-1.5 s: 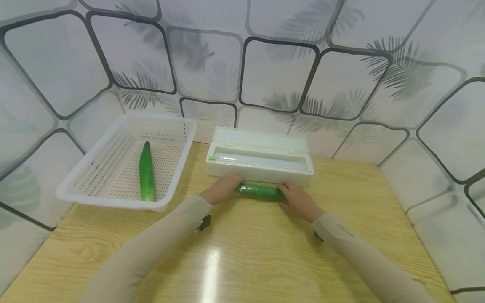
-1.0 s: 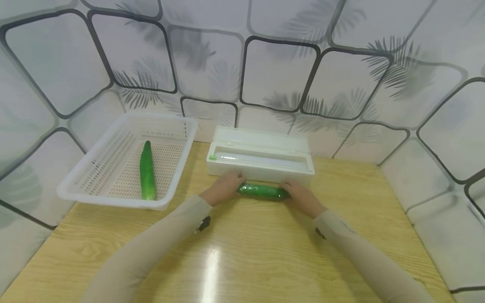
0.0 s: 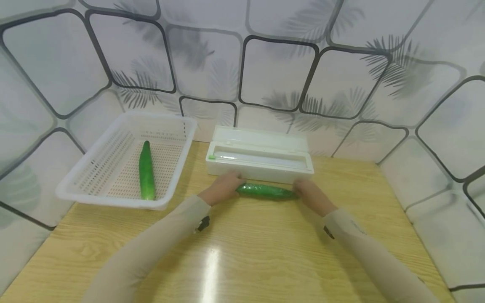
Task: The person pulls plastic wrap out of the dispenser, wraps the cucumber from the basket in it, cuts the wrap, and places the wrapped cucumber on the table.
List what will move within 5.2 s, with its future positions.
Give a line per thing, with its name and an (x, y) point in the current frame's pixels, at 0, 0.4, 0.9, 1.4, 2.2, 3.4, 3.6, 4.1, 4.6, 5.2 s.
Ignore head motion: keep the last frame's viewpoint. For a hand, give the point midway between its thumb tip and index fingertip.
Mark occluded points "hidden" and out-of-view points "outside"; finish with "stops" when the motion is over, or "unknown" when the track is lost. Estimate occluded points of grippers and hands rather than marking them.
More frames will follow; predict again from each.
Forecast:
left hand: (242, 189) (242, 187) (242, 188) (242, 188) (226, 181) (228, 187) stops

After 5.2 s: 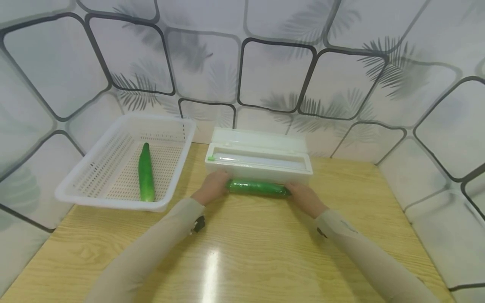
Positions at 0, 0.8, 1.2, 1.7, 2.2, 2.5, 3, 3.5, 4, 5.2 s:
left hand: (229, 186) (232, 184) (231, 182) (232, 182) (231, 182) (232, 181) (230, 183) (230, 183) (229, 184) (218, 158)
right hand: (286, 190) (287, 192) (284, 190) (287, 187) (285, 193) (285, 192) (286, 192) (286, 192) (286, 193) (245, 164)

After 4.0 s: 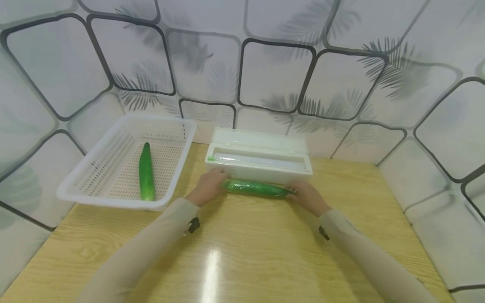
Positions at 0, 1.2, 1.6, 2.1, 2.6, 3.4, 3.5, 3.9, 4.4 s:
left hand: (229, 184) (218, 157) (218, 160) (213, 160) (213, 161) (215, 162) stops
right hand: (285, 193) (245, 164) (230, 155) (218, 160) (213, 161) stops

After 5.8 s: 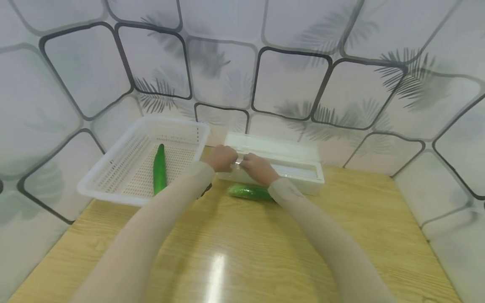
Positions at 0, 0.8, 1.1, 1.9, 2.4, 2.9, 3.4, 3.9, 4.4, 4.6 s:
left hand: (230, 167) (231, 166) (231, 165) (230, 167) (243, 168) (243, 169) (242, 169) (242, 168) (243, 166) (243, 163)
right hand: (240, 167) (264, 170) (266, 171) (299, 176) (301, 176) (315, 179) (318, 181) (320, 180) (277, 200) (273, 204)

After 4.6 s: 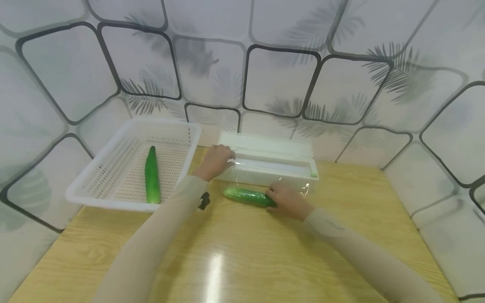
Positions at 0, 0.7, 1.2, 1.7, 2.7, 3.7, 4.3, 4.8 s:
green cucumber: (262, 199) (260, 198) (259, 207) (258, 214) (259, 212) (261, 210) (262, 206) (262, 205)
clear plastic wrap sheet: (265, 185) (261, 189) (259, 199) (255, 208) (256, 206) (261, 209) (262, 206) (262, 205)
left hand: (236, 162) (250, 191) (242, 205) (241, 200) (243, 188) (249, 209) (245, 205) (240, 201)
right hand: (267, 201) (266, 200) (268, 207) (268, 215) (267, 212) (276, 212) (282, 209) (285, 205)

